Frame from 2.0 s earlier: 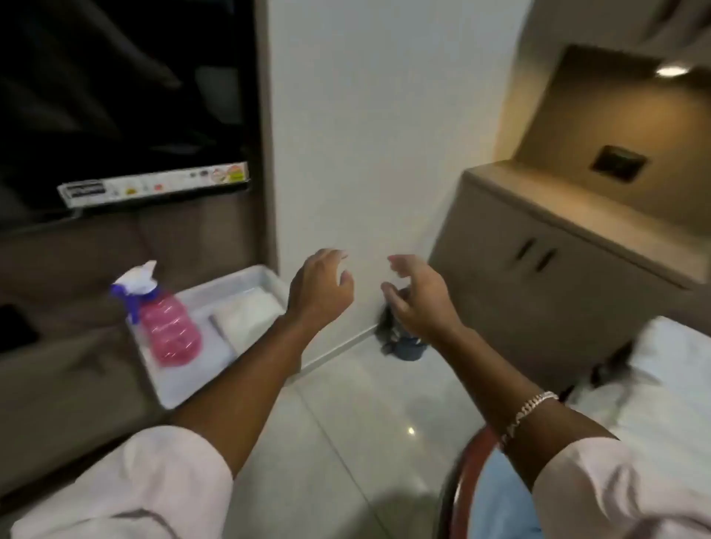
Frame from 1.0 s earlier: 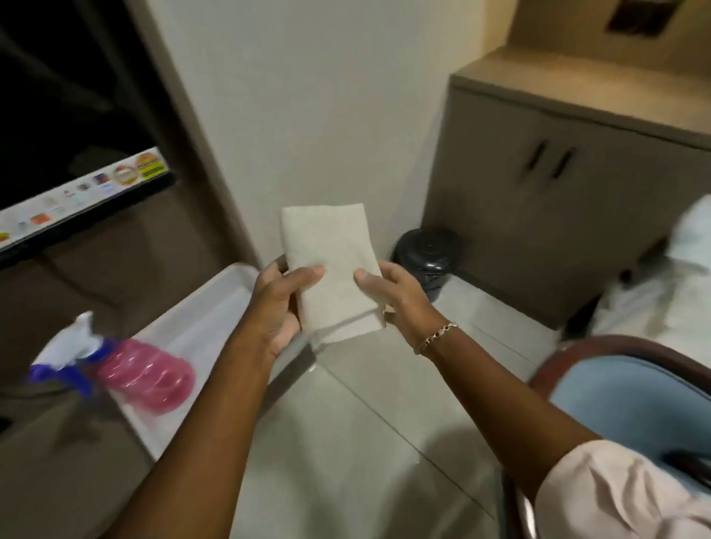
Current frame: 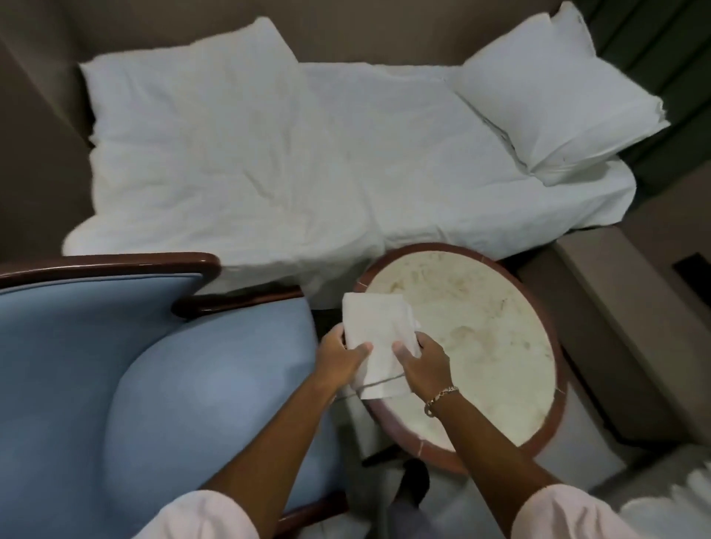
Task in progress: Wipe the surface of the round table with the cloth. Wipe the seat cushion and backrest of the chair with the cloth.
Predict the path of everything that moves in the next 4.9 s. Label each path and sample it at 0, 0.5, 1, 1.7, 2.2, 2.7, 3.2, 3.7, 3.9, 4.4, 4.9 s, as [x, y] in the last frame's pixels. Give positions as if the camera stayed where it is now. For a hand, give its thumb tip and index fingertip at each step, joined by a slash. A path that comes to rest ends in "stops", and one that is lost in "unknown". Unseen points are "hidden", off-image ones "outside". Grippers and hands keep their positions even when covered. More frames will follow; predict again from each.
folded white cloth: [380, 342] [451, 308] [439, 258] [512, 357] [411, 396] [409, 408] [394, 383] [368, 331] [423, 419] [432, 422] [301, 408]
left hand: [369, 344]/[358, 330] [427, 345]/[395, 306] [436, 353]/[396, 296] [462, 320]/[414, 275] [412, 339]/[393, 318] [424, 411]/[407, 380] [409, 381]/[384, 359] [379, 339]/[358, 319] [443, 424]/[415, 398] [355, 478]/[331, 430] outside/[142, 521]
right hand: [397, 342]/[400, 345] [421, 318]/[428, 295] [417, 269]/[417, 248] [488, 347]/[510, 338] [388, 412]/[392, 381] [433, 376]/[426, 328] [434, 379]/[420, 321] [434, 379]/[420, 320] [435, 375]/[420, 320] [396, 451]/[399, 404] [279, 428]/[289, 390]

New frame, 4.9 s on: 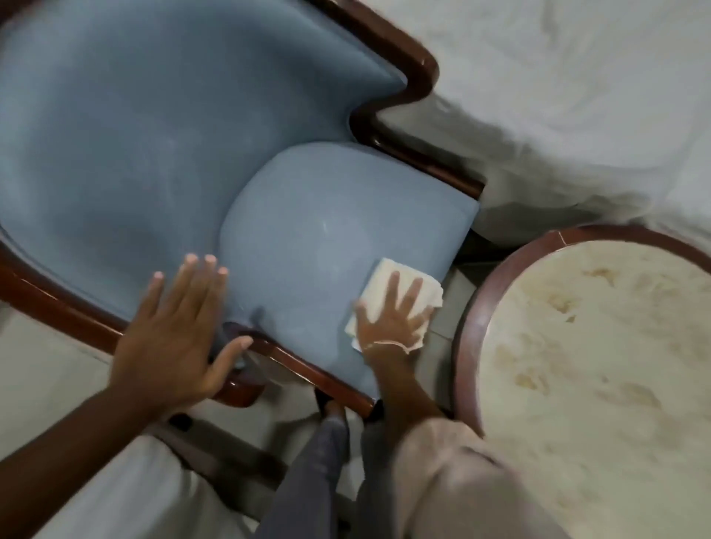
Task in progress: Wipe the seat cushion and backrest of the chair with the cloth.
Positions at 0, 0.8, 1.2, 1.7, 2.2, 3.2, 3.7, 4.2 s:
folded white cloth: [394, 304] hidden hidden [374, 305] [310, 298] [287, 292] [209, 283] [132, 67]

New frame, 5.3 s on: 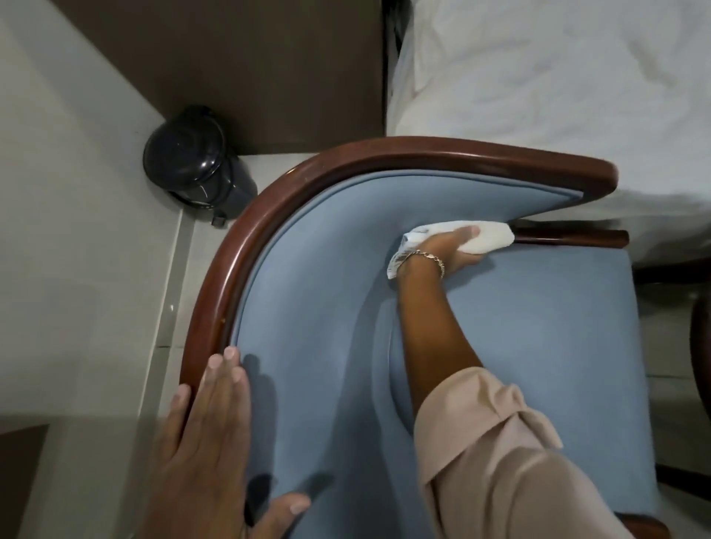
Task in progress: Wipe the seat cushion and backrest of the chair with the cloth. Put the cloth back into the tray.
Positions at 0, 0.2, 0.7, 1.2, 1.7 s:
folded white cloth: [444, 243] [373, 277] [439, 522] outside outside
left hand: [307, 466]/[233, 372] [309, 483]/[244, 366] [295, 464]/[238, 360] outside outside
right hand: [473, 227]/[475, 240] [363, 261]/[403, 257] [397, 510]/[416, 512] outside outside

